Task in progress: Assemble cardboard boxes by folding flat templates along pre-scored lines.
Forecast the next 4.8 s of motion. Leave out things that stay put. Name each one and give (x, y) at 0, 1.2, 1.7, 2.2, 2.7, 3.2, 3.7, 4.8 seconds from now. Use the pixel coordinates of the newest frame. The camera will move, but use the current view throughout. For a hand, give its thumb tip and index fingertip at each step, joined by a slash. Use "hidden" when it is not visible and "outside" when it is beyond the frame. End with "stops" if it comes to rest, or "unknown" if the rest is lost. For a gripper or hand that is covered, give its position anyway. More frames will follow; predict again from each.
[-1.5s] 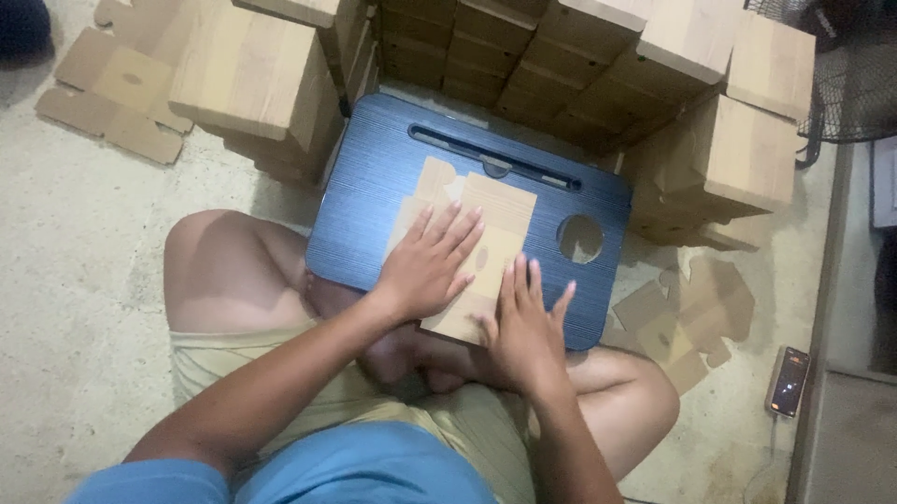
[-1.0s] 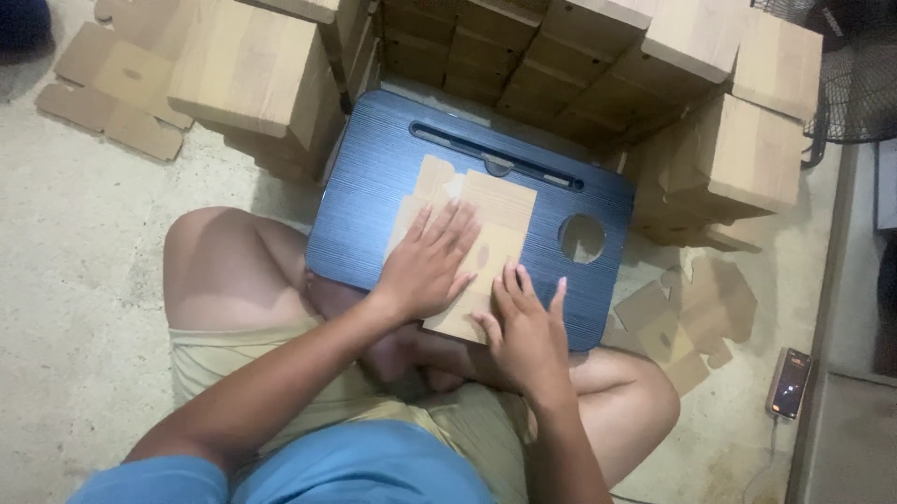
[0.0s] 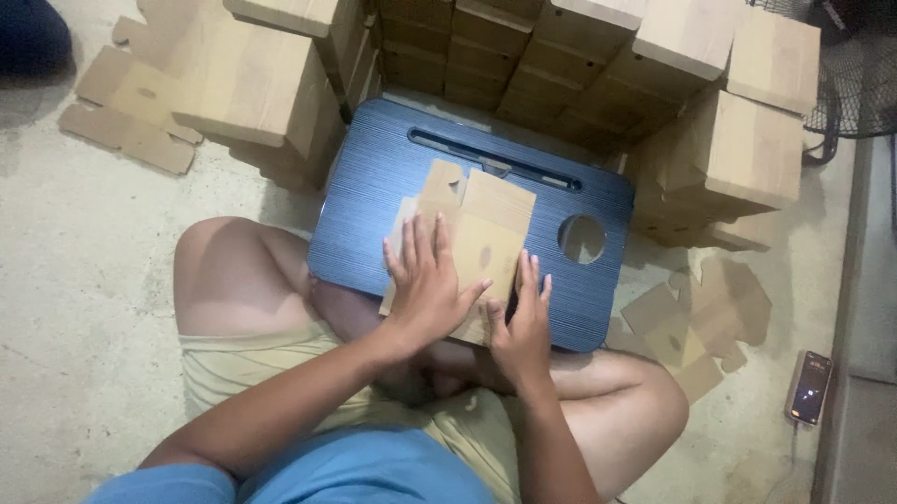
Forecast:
wood-patterned cardboard box template: (469, 255) (481, 262) (499, 262) (492, 259) (493, 255) (502, 257) (475, 263) (450, 255)
left hand: (489, 285)/(441, 219) (393, 218)/(374, 191) (481, 283)/(480, 234) (489, 329)/(469, 264) (492, 286)/(456, 219) (474, 324)/(465, 242) (456, 324)/(467, 276) (506, 313)/(533, 282)
right hand: (485, 301)/(522, 254) (555, 280)/(556, 258) (527, 287)/(516, 257) (517, 300)/(503, 258) (517, 294)/(503, 254) (489, 318)/(552, 240) (560, 313)/(585, 261) (547, 344)/(537, 311)

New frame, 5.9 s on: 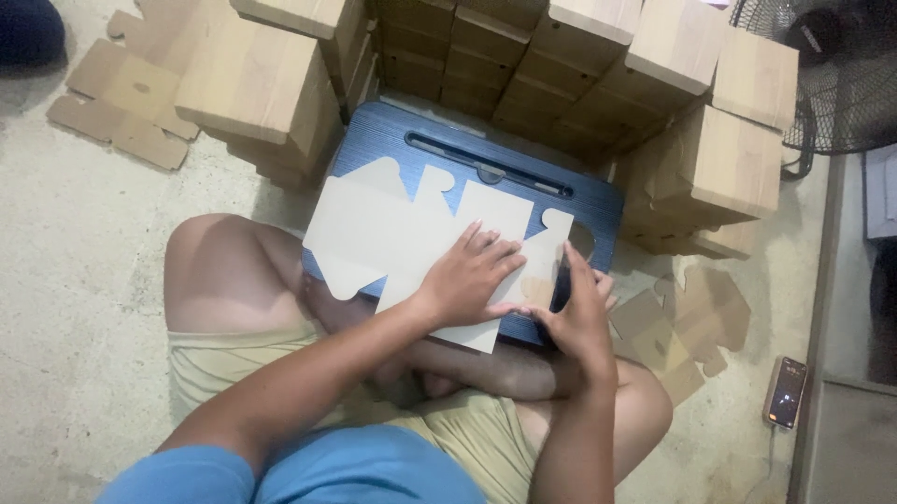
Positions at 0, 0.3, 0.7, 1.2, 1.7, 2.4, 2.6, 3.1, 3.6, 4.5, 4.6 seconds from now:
left hand: (519, 309)/(524, 257) (518, 307)/(524, 256) (521, 306)/(523, 260) (519, 305)/(522, 261) (492, 252)/(496, 235) (456, 284)/(454, 226) (456, 283)/(455, 220) (460, 283)/(470, 232) (456, 280)/(467, 238) (435, 263)/(443, 238) (436, 262)/(442, 227)
right hand: (521, 309)/(566, 241) (546, 267)/(592, 225) (551, 303)/(544, 266) (540, 309)/(542, 273) (514, 239)/(533, 202) (496, 255)/(515, 196) (498, 250)/(515, 193) (454, 283)/(478, 247) (473, 283)/(507, 249) (457, 215)/(458, 158) (457, 213)/(463, 159)

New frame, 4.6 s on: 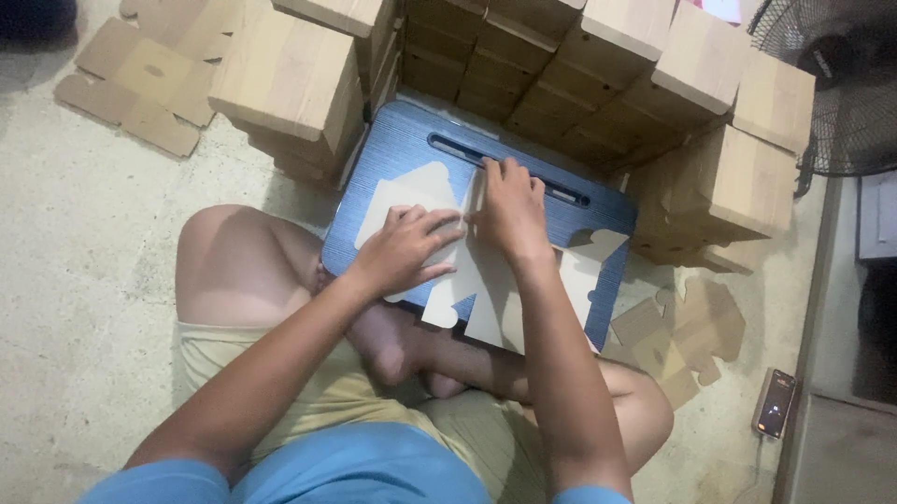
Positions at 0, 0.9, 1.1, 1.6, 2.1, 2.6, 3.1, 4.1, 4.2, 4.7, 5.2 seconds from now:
left hand: (454, 266)/(462, 232) (457, 254)/(460, 221) (444, 244)/(441, 217) (401, 202)/(404, 198) (426, 212)/(420, 207) (390, 196)/(397, 180) (409, 221)/(402, 215) (413, 261)/(410, 225) (422, 261)/(410, 225) (454, 272)/(415, 229) (448, 270)/(410, 224)
right hand: (477, 218)/(486, 166) (461, 248)/(479, 238) (451, 210)/(465, 207) (434, 215)/(434, 197) (453, 240)/(446, 224) (390, 319)/(403, 261) (409, 268)/(420, 239) (435, 341)/(439, 260) (442, 326)/(441, 262) (456, 280)/(470, 235) (479, 364)/(482, 261)

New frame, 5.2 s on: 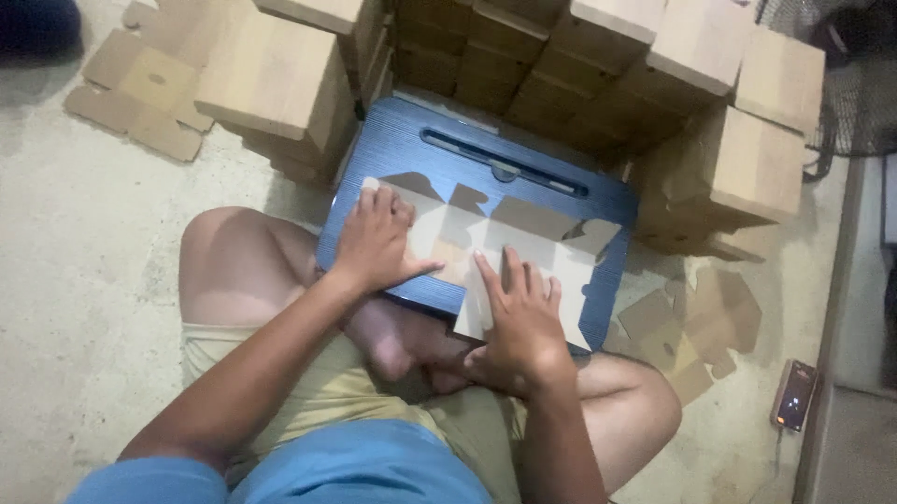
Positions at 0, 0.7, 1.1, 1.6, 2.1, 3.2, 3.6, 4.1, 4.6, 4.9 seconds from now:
wood-patterned cardboard box template: (474, 252) (482, 251) (479, 246) (480, 249) (473, 243) (473, 240) (471, 235) (462, 231) (457, 228) (457, 225)
left hand: (442, 270)/(403, 225) (469, 287)/(489, 253) (480, 317)/(484, 295) (481, 316)/(484, 297) (512, 313)/(517, 293) (482, 283)/(490, 262) (486, 274)/(498, 267) (481, 272)/(493, 261) (480, 270)/(485, 258) (482, 271)/(488, 266)
right hand: (473, 364)/(474, 260) (506, 301)/(521, 243) (495, 306)/(519, 242) (530, 340)/(553, 260) (566, 330)/(566, 291) (572, 310)/(568, 303) (538, 282)/(537, 280) (531, 284)/(533, 279) stops

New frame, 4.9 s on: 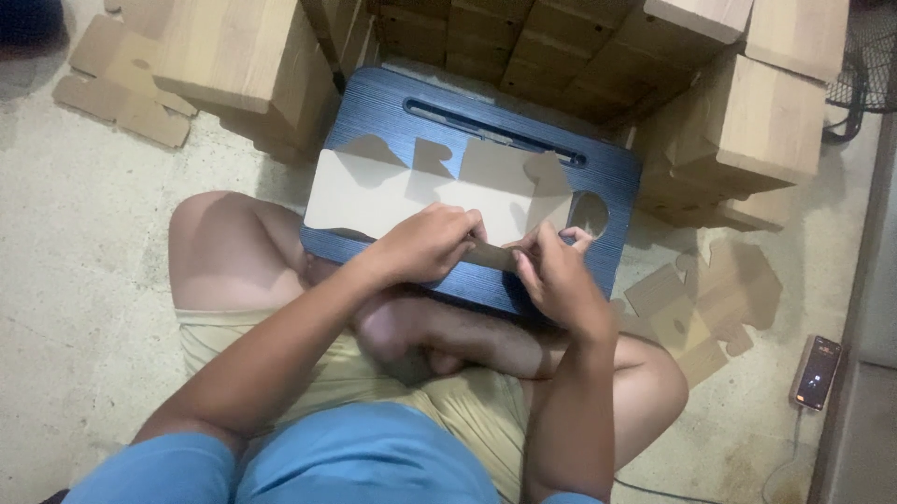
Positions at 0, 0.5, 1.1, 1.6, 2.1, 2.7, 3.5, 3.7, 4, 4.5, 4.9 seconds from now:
wood-patterned cardboard box template: (446, 197) (442, 199) (432, 197) (434, 198) (439, 213) (441, 213) (430, 217) (426, 213) (426, 211) (435, 211) (426, 210)
left hand: (473, 244)/(479, 239) (470, 242)/(474, 238) (469, 252)/(466, 247) (462, 236)/(461, 220) (485, 174)/(495, 145) (487, 179)/(485, 179) (491, 186)/(488, 186) (493, 186)/(489, 186) (494, 181)/(487, 182) (423, 226)/(427, 189) (369, 269)/(379, 246)
right hand: (521, 259)/(520, 251) (508, 258)/(501, 252) (505, 260)/(505, 263) (488, 251)/(499, 231) (556, 192)/(545, 174) (578, 208)/(574, 187) (550, 201)/(527, 190) (539, 203)/(514, 193) (531, 201)/(506, 185) (527, 200)/(525, 171) (481, 289)/(476, 254)

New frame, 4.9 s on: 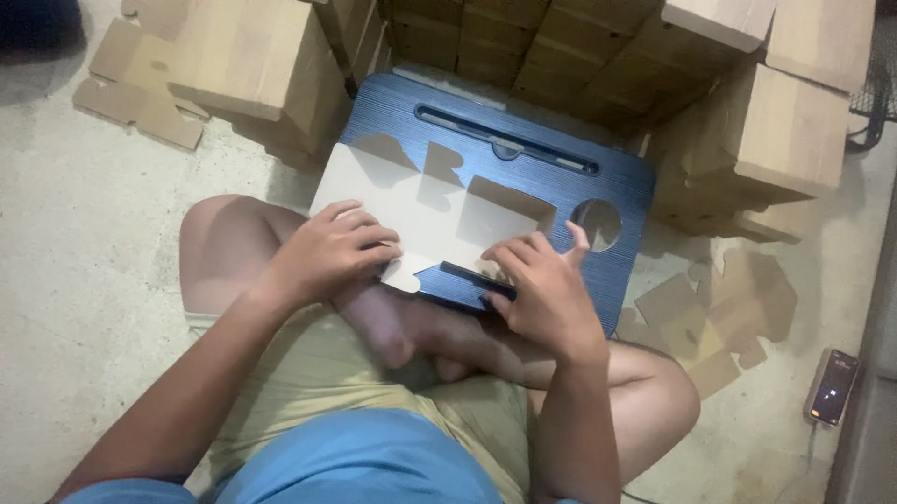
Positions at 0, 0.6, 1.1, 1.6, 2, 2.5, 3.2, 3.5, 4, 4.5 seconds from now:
wood-patterned cardboard box template: (437, 217) (448, 207) (449, 200) (453, 196) (455, 197) (459, 196) (459, 184) (458, 180) (449, 233) (455, 232)
left hand: (379, 274)/(389, 252) (391, 254)/(403, 251) (460, 248)/(452, 252) (457, 249)/(458, 249) (461, 250)/(466, 248) (485, 254)/(472, 261) (454, 243)/(457, 243) (455, 235)/(455, 237) (429, 174)/(423, 188) (411, 174)/(421, 177)
right hand: (492, 298)/(488, 262) (506, 269)/(495, 259) (506, 270)/(493, 258) (510, 267)/(498, 253) (509, 267)/(498, 251) (511, 264)/(498, 251) (490, 267)/(490, 257) (476, 271)/(479, 256) (495, 286)/(480, 271) (474, 274)/(468, 284)

